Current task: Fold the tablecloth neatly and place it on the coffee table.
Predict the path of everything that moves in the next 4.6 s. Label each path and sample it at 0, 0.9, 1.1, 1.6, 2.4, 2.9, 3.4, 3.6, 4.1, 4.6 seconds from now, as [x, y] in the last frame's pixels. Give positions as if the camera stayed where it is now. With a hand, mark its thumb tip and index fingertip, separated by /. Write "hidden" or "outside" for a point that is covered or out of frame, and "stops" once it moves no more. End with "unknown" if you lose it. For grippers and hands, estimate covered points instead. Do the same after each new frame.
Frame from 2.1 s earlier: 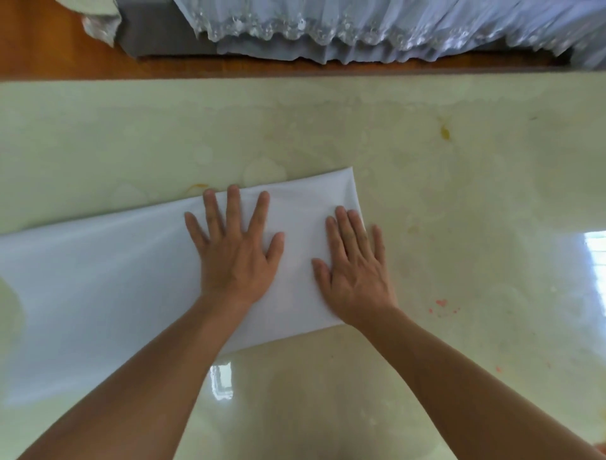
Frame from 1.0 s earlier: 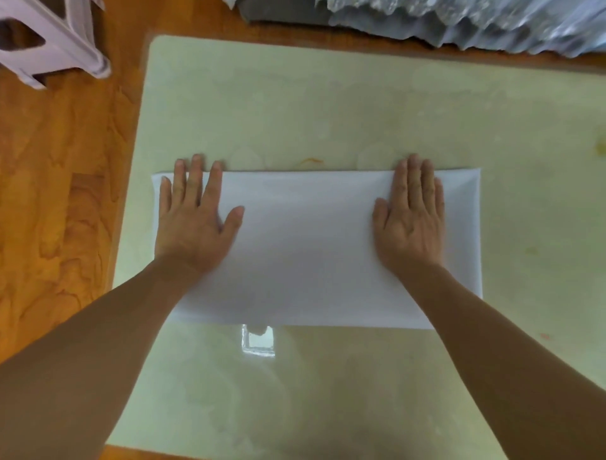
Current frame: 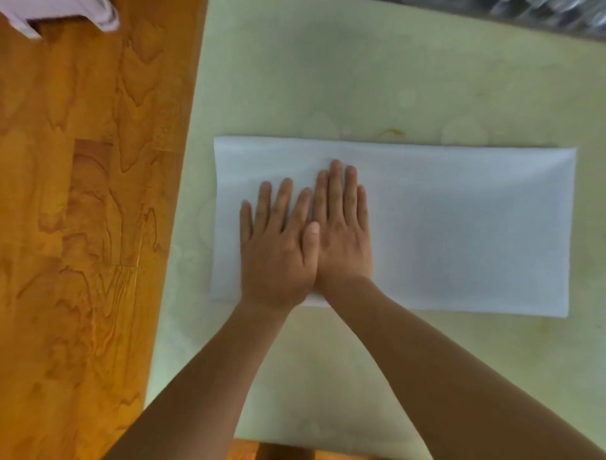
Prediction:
white tablecloth: [393, 228] [393, 228] [393, 228] [407, 229] [425, 293] [545, 376] [542, 381] [540, 379] [545, 382] [544, 383]
left hand: [311, 221]/[303, 187] [315, 222]/[298, 184] [394, 203]/[395, 158] [383, 176]/[393, 159] [396, 230]/[406, 209] [457, 362]/[454, 325] [431, 414]/[484, 357] [430, 412]/[486, 355] [437, 423]/[497, 360] [441, 359]/[453, 330]
right hand: [312, 217]/[336, 174] [466, 189]/[470, 149] [469, 187]/[472, 147] [469, 308]/[480, 300] [449, 328]/[457, 336] [598, 388]/outside [582, 429]/[567, 383] [580, 419]/[564, 384] [580, 411]/[578, 385] [594, 427]/[582, 387]

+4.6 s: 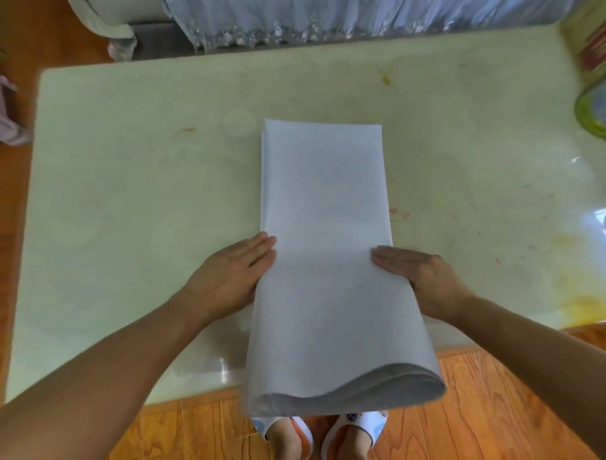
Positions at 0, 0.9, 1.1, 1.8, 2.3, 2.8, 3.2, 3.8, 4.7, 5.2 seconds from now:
white tablecloth: [329, 261] [326, 192] [327, 192] [327, 191] [328, 196] [328, 190] [333, 189] [333, 187] [327, 171] [329, 178]
left hand: [260, 276]/[270, 253] [275, 204]/[267, 225] [273, 202]/[272, 225] [275, 161]/[266, 165] [283, 121]/[286, 144] [283, 123]/[277, 146] [272, 126]/[277, 146] [314, 119]/[313, 133] [280, 113]/[284, 125] [282, 118]/[273, 146]
right hand: [386, 285]/[376, 261] [368, 174]/[387, 169] [374, 128]/[379, 142] [387, 115]/[383, 143] [380, 124]/[381, 134] [349, 117]/[356, 119] [367, 125]/[366, 124] [369, 116]/[364, 119] [301, 125]/[307, 114] [351, 103]/[371, 124]

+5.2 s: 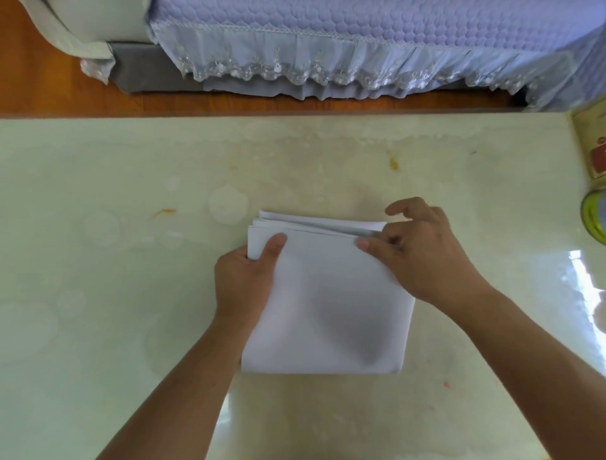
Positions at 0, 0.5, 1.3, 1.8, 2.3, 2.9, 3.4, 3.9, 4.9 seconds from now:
white tablecloth: [328, 298] [324, 292] [321, 289] [321, 287] [322, 287] [322, 287] [320, 287] [321, 288] [326, 259]
left hand: [279, 235]/[266, 273] [271, 248]/[271, 263] [271, 238]/[249, 221] [332, 295]/[341, 258] [333, 293]/[339, 254] [318, 289]/[316, 245] [242, 361]/[283, 290] [265, 330]/[281, 293] [269, 262]/[258, 279]
right hand: [361, 236]/[380, 259] [367, 224]/[386, 225] [380, 231]/[391, 218] [381, 233]/[388, 215] [343, 279]/[351, 241] [342, 278]/[349, 240] [343, 278]/[348, 238] [343, 279]/[348, 239] [384, 298]/[385, 267]

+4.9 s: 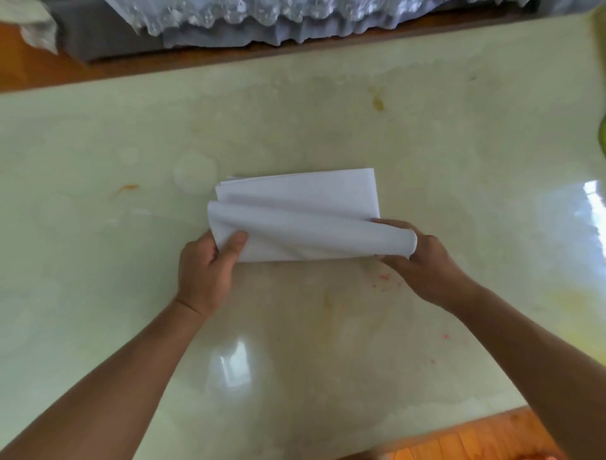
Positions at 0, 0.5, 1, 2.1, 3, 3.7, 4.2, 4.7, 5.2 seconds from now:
white tablecloth: [305, 220] [306, 213] [299, 207] [309, 209] [301, 207] [305, 211] [296, 209] [357, 265] [553, 216]
left hand: [240, 231]/[235, 250] [230, 204]/[240, 219] [230, 199]/[233, 216] [284, 157]/[274, 134] [288, 167]/[281, 160] [279, 164]/[271, 159] [327, 207]/[328, 222] [375, 301]/[363, 271] outside/[526, 240]
right hand: [374, 255]/[371, 223] [386, 191]/[384, 225] [378, 174]/[379, 196] [347, 164]/[353, 178] [306, 163]/[319, 178] [319, 176]/[342, 168] [320, 174]/[338, 163] [416, 317]/[378, 303] [589, 316]/outside

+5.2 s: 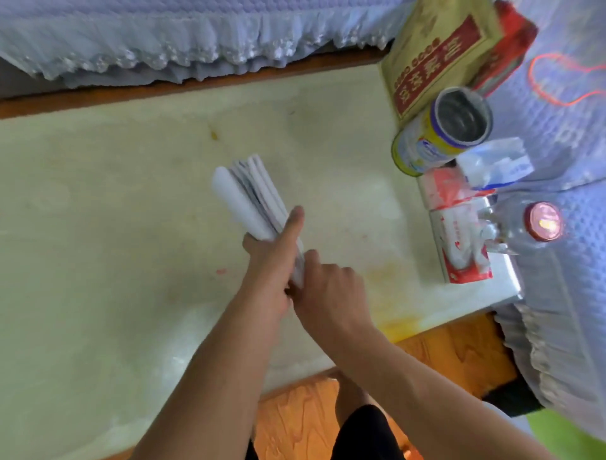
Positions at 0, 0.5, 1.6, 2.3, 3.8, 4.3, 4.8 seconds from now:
white tablecloth: [261, 211] [442, 235] [503, 200] [501, 211] [443, 222] [459, 211] [424, 216]
left hand: [296, 208]/[272, 229] [389, 247]/[374, 235] [397, 163]/[385, 169] [377, 178]/[384, 204] [417, 217]/[418, 194] [423, 213]/[436, 202] [416, 217]/[430, 203]
right hand: [295, 276]/[308, 269] [452, 260]/[414, 269] [491, 257]/[464, 240] [467, 267]/[479, 255] [442, 256]/[438, 262] [447, 263]/[451, 256] [414, 236]/[429, 219]

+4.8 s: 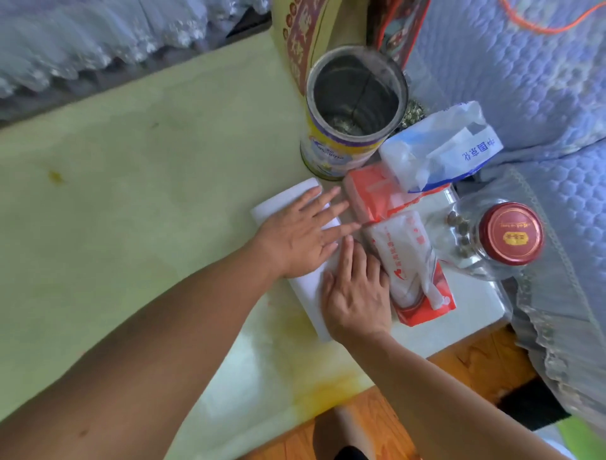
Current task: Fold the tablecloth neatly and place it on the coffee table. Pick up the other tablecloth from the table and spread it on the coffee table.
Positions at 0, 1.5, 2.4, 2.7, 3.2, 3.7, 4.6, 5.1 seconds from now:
white tablecloth: [314, 258] [334, 275] [342, 261] [339, 270] [334, 428] hidden hidden hidden
left hand: [335, 242]/[355, 218] [332, 260]/[314, 255] [341, 246]/[338, 201] [328, 348]/[318, 314] outside unknown
right hand: [333, 270]/[355, 240] [355, 257]/[360, 243] [340, 284]/[356, 246] [342, 288]/[361, 246] outside unknown

